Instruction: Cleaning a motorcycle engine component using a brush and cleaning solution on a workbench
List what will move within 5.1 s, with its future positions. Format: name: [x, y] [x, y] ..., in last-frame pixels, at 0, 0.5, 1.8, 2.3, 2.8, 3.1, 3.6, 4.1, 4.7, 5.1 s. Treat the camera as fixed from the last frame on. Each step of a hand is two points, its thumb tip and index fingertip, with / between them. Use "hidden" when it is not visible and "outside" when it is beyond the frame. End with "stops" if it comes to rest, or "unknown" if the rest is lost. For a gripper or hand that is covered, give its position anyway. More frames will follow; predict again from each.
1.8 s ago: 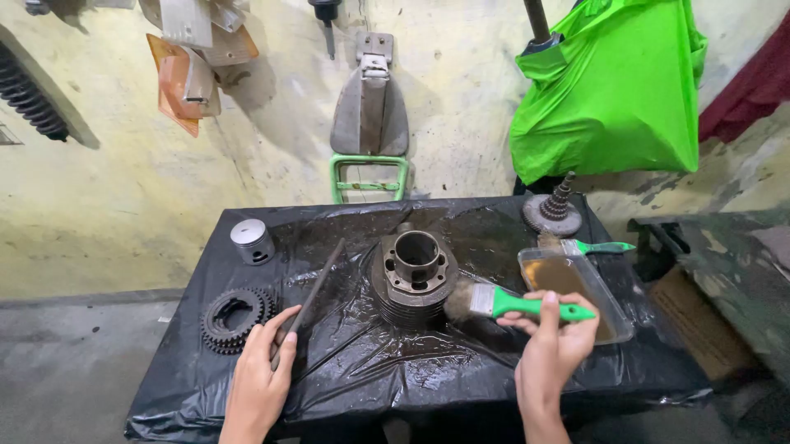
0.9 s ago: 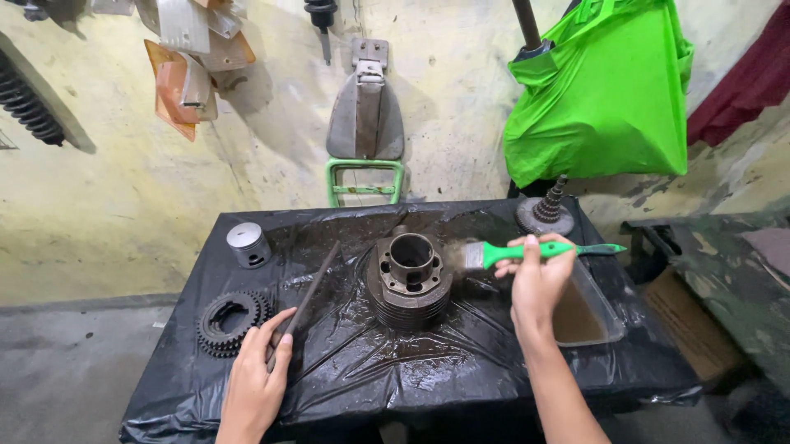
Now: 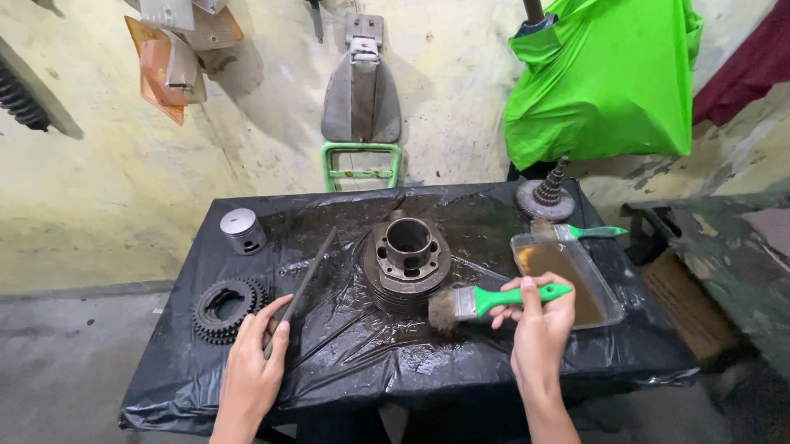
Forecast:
green-handled paintbrush: [496, 300] [488, 220] [501, 264] [495, 294] [467, 206] [487, 229] [481, 309] [480, 219] [481, 304] [489, 224]
right hand: [527, 280]/[538, 284] [510, 203]/[517, 204] [523, 252]/[531, 255] [520, 274]/[529, 280] [479, 190]/[485, 187] [503, 211]/[509, 210] [503, 285]/[512, 289] [490, 204]/[499, 202] [503, 283]/[512, 288] [504, 204]/[513, 203]

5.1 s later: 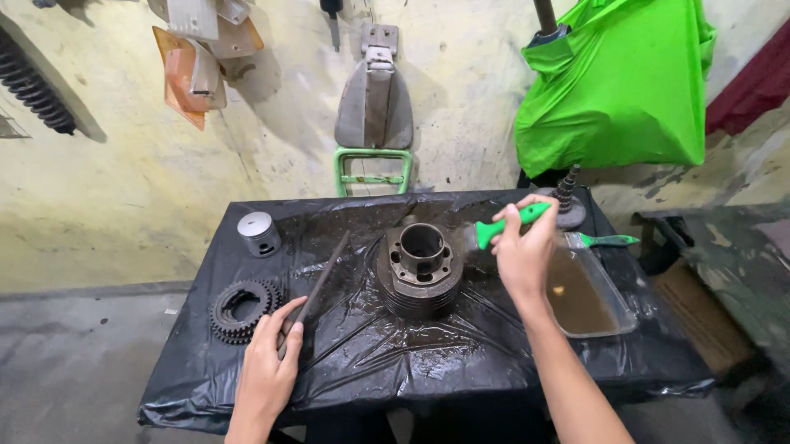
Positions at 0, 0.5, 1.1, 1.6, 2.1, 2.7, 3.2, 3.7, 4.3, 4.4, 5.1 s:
green-handled paintbrush: [500, 228] [505, 296] [509, 235] [521, 289] [516, 246] [513, 254] [479, 320] [489, 212] [518, 276] [513, 301] [482, 220]
right hand: [514, 208]/[523, 207] [531, 280]/[539, 286] [530, 214]/[538, 214] [552, 273]/[561, 282] [540, 222]/[547, 223] [532, 240]/[543, 243] [501, 302]/[515, 309] [502, 192]/[508, 194] [542, 259]/[551, 262] [538, 286]/[550, 289] [495, 206]/[505, 205]

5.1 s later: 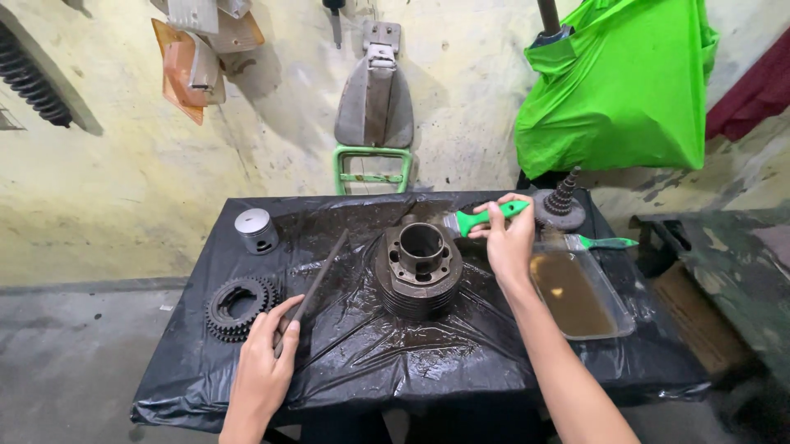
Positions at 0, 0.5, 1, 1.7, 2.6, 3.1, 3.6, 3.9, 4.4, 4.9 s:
green-handled paintbrush: [480, 218] [477, 328] [348, 247] [372, 167] [465, 280] [519, 265] [490, 279] [501, 265] [517, 232] [492, 233]
long dark metal file: [312, 291] [312, 289] [298, 282] [297, 280] [305, 284] [305, 285] [305, 286] [305, 286] [305, 286] [312, 288]
right hand: [494, 205]/[504, 204] [484, 334]/[493, 330] [331, 255]/[342, 248] [379, 173]/[371, 167] [467, 261]/[478, 259] [536, 235]/[550, 240] [508, 250]/[522, 255] [522, 232]/[533, 239] [532, 202]/[546, 208] [501, 230]/[513, 228]

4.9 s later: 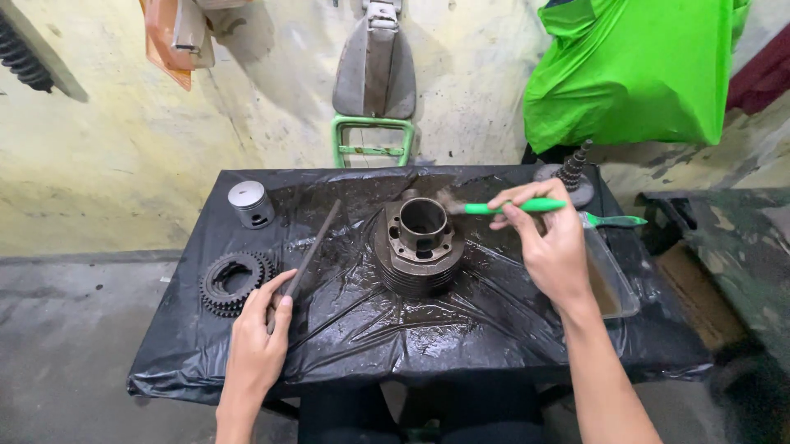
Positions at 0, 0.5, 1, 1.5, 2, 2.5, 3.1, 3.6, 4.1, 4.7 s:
green-handled paintbrush: [496, 208] [496, 211] [509, 274] [514, 268] [484, 214] [448, 337] [411, 310] [507, 224] [521, 275] [394, 290]
right hand: [505, 205]/[519, 203] [503, 211]/[510, 211] [527, 280]/[536, 285] [537, 257]/[548, 256] [497, 211]/[497, 207] [460, 347]/[451, 346] [414, 326]/[407, 323] [522, 208]/[523, 212] [548, 266]/[547, 266] [392, 298]/[389, 294]

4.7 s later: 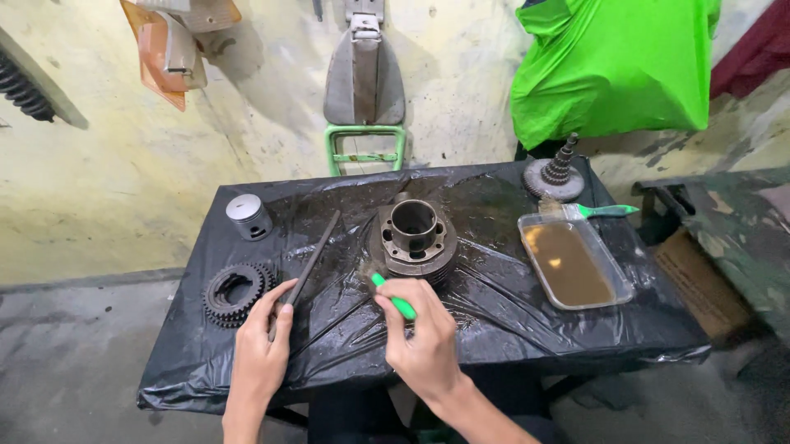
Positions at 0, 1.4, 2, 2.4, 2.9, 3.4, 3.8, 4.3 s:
green-handled paintbrush: [386, 290] [359, 251] [354, 296] [458, 269] [488, 174] [496, 304] [512, 272] [495, 201]
right hand: [384, 298]/[382, 294] [351, 263]/[352, 258] [367, 310]/[356, 317] [467, 248]/[469, 248] [497, 152]/[501, 151] [521, 319]/[522, 319] [543, 259]/[549, 258] [516, 187]/[521, 188]

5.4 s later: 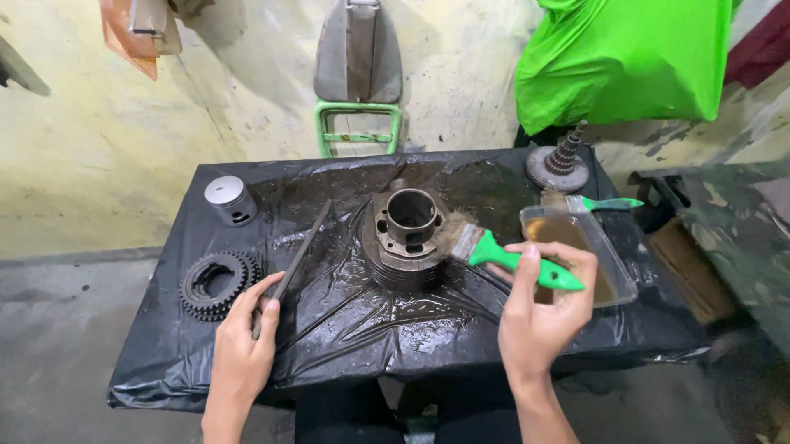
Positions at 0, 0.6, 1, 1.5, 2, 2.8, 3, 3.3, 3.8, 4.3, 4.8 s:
green-handled paintbrush: [504, 258] [470, 285] [519, 227] [484, 187] [495, 272] [473, 289] [521, 262] [514, 263] [520, 253] [509, 194] [473, 168]
right hand: [531, 248]/[541, 252] [503, 275]/[516, 277] [556, 207]/[568, 218] [506, 175]/[518, 177] [531, 265]/[544, 274] [508, 284]/[523, 297] [559, 251]/[572, 263] [554, 248]/[565, 261] [559, 236]/[572, 248] [540, 171]/[548, 181] [495, 148]/[507, 153]

